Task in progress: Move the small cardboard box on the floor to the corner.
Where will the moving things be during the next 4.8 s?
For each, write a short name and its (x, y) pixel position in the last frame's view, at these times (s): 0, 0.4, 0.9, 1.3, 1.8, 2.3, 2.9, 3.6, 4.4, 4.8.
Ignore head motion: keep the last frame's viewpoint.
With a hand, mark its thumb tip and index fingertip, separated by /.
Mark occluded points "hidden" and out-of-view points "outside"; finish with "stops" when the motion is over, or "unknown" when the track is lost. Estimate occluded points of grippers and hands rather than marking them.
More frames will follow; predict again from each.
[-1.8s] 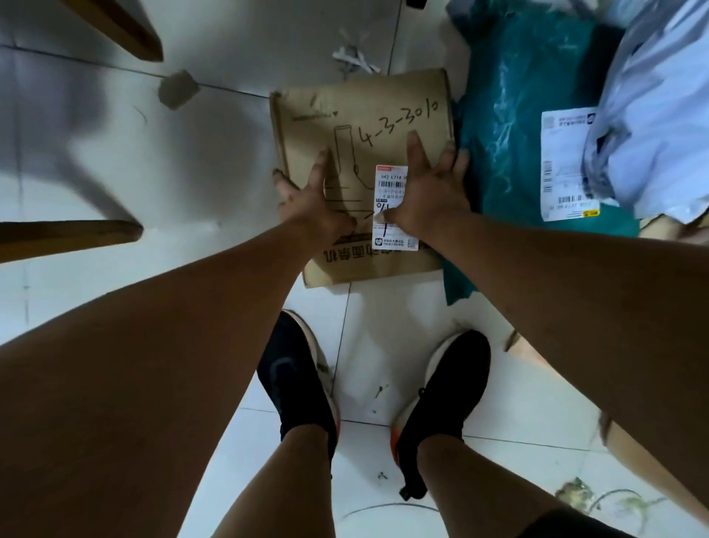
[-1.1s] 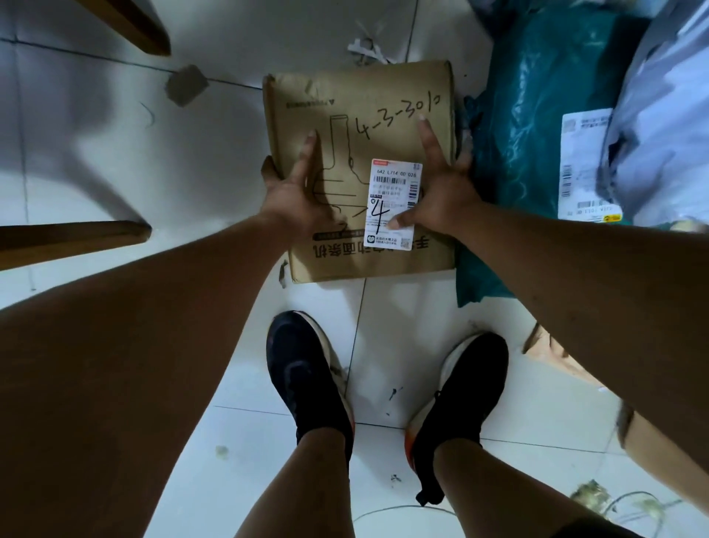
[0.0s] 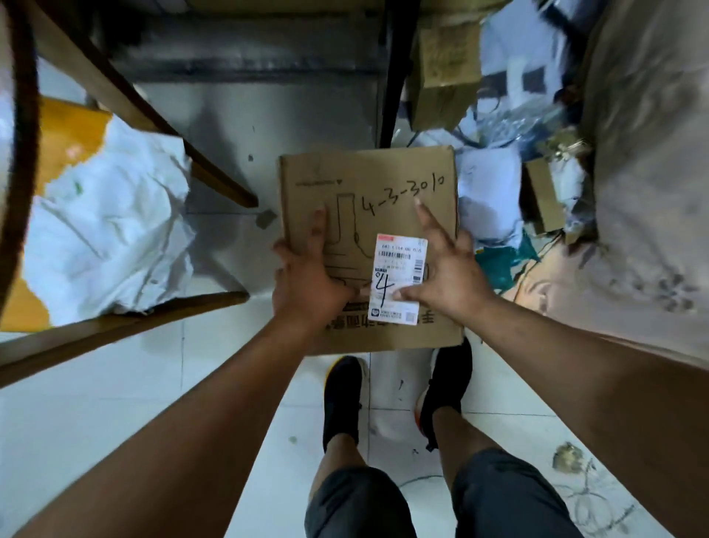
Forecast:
small cardboard box marked 4-3-3010: (370, 249) (515, 300) outside outside outside outside outside outside outside outside
left hand: (367, 287)/(319, 205) (472, 355)/(469, 198) outside unknown
right hand: (397, 299)/(425, 197) (528, 390)/(669, 250) unknown

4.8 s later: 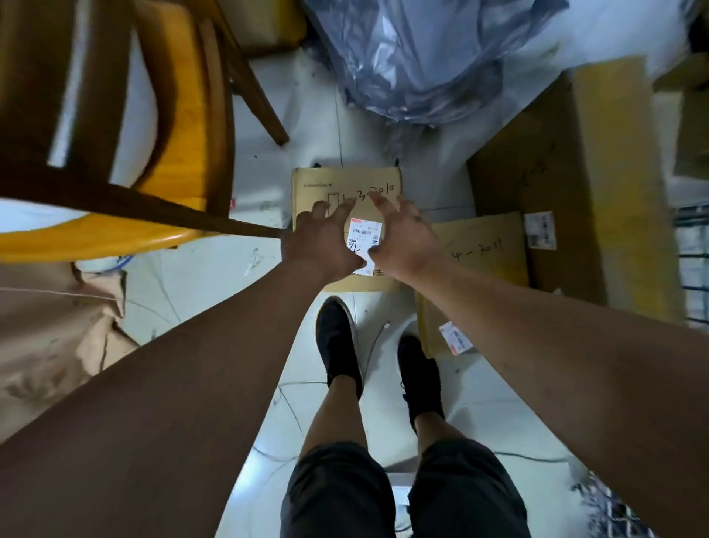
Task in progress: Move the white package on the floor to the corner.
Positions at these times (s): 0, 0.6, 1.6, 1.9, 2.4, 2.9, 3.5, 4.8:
left hand: (365, 259)/(348, 195) outside/(47, 520) outside outside outside outside outside outside
right hand: (373, 251)/(377, 188) outside/(176, 471) outside outside outside outside outside outside

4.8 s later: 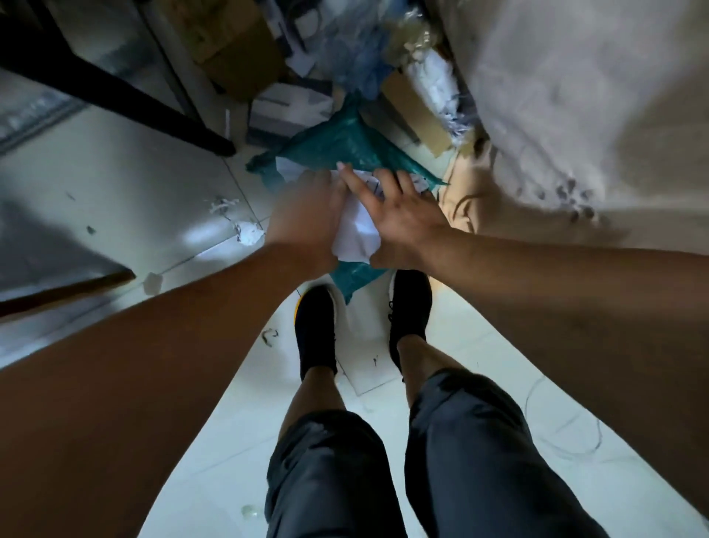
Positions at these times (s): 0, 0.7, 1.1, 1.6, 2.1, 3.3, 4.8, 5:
white plastic package: (354, 216) outside hidden hidden outside outside outside outside

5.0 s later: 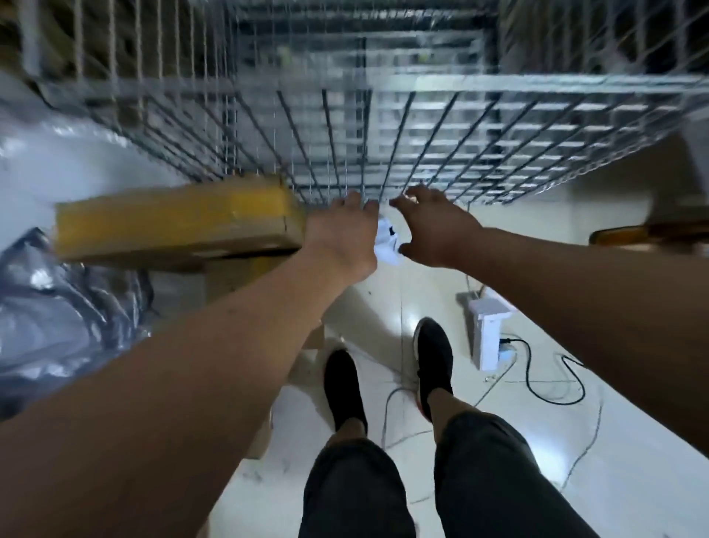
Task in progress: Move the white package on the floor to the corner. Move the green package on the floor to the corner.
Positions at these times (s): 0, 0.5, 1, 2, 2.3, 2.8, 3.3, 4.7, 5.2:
left hand: (364, 253)/(369, 206) outside unknown
right hand: (406, 248)/(396, 199) outside unknown

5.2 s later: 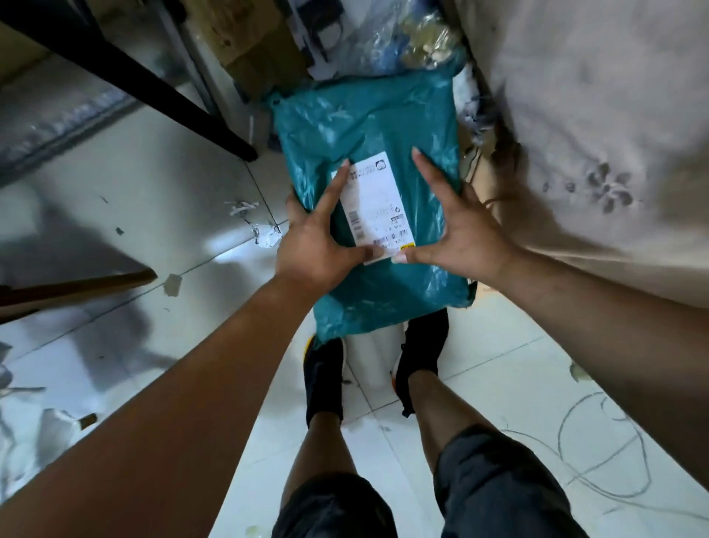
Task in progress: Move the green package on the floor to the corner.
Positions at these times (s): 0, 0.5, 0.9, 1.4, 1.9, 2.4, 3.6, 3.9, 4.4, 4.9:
large green plastic package: (374, 205) (366, 299) hidden hidden hidden hidden outside outside outside outside

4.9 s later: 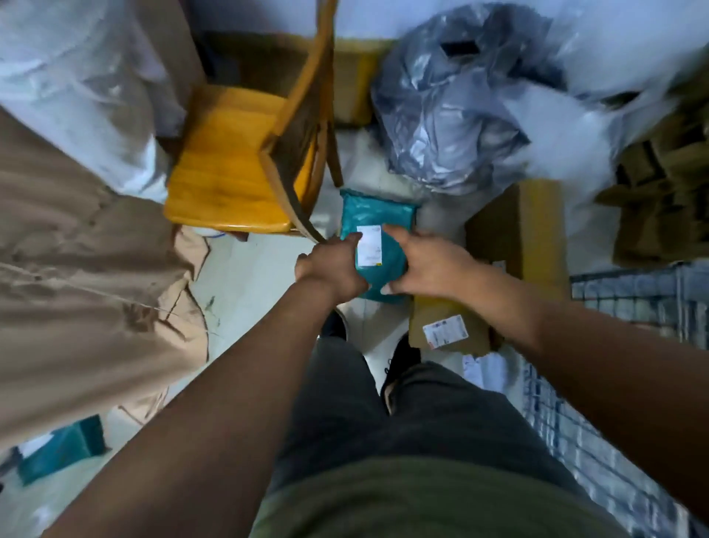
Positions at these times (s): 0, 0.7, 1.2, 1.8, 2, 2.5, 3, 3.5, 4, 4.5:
small green plastic package marked 2-2: (61, 448) (61, 448) (61, 448) (61, 448) (61, 448) (61, 448) (61, 448) (61, 448) (43, 448) outside
left hand: (370, 283)/(360, 235) (56, 524)/(10, 484) outside outside outside outside outside outside (47, 451)/(27, 466) outside
right hand: (383, 292)/(385, 226) (124, 470)/(111, 412) outside outside outside outside outside (5, 484)/outside (51, 448)/(21, 429) outside

